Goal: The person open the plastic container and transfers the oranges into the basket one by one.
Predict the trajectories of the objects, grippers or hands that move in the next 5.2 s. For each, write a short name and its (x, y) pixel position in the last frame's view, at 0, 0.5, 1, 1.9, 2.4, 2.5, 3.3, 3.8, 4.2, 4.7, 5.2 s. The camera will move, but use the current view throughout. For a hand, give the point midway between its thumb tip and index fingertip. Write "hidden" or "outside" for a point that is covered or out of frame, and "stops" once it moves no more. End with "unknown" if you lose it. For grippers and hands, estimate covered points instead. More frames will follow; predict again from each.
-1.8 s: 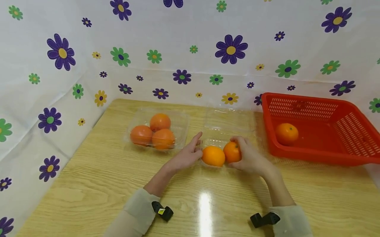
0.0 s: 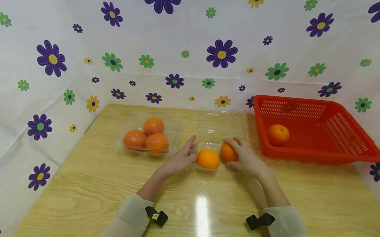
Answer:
orange: (230, 152) (230, 151) (231, 149) (271, 120) (287, 120) (289, 121) (299, 126) (298, 133) (297, 137) (296, 140) (296, 140)
right hand: (217, 150) (217, 149) (218, 147) (255, 119) (271, 119) (273, 120) (283, 125) (282, 132) (282, 136) stops

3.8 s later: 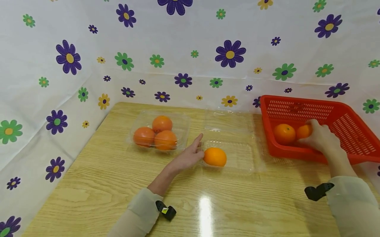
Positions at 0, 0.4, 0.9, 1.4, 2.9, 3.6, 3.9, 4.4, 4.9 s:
orange: (305, 132) (304, 136) (303, 139) (303, 140) (307, 142) stops
right hand: (289, 131) (289, 136) (288, 140) (289, 138) (232, 138) (227, 145) (227, 146) (227, 145) (213, 147)

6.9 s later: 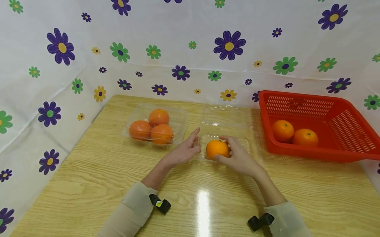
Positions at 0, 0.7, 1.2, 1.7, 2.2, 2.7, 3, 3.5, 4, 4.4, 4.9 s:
orange: (217, 150) (218, 148) (219, 148) (221, 149) (222, 149) (223, 150) (223, 150) (224, 148) (227, 144) (234, 138) (264, 119)
right hand: (209, 145) (210, 146) (211, 146) (210, 146) (211, 147) (209, 148) (210, 146) (211, 145) (214, 141) (221, 136) (249, 118)

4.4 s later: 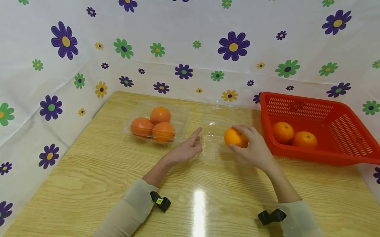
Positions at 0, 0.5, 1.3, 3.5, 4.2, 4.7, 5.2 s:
orange: (236, 138) (266, 121) (323, 121) (321, 137) (328, 140) stops
right hand: (223, 135) (251, 119) (306, 115) (306, 130) (304, 121) (296, 116) (283, 116)

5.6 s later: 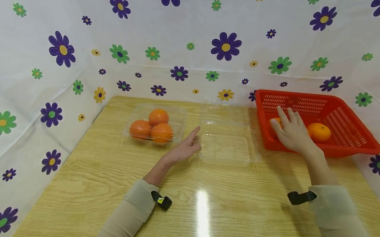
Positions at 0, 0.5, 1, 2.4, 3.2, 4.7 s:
left hand: (194, 134) (196, 132) (195, 134) (199, 136) (180, 123) (136, 116)
right hand: (263, 114) (244, 123) unknown

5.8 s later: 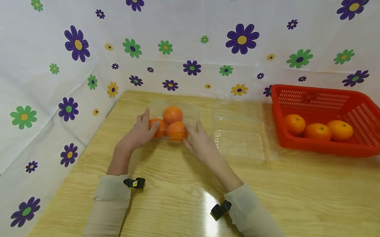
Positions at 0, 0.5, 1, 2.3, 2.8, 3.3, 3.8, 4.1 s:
closed clear plastic container with three oranges: (170, 123) (174, 129) (173, 129) (173, 130) (174, 129) (174, 129) (176, 129) (178, 128)
left hand: (150, 115) (153, 121) (153, 126) (154, 129) (154, 130) (153, 131) (148, 130) (148, 128)
right hand: (179, 131) (182, 138) (183, 139) (188, 137) stops

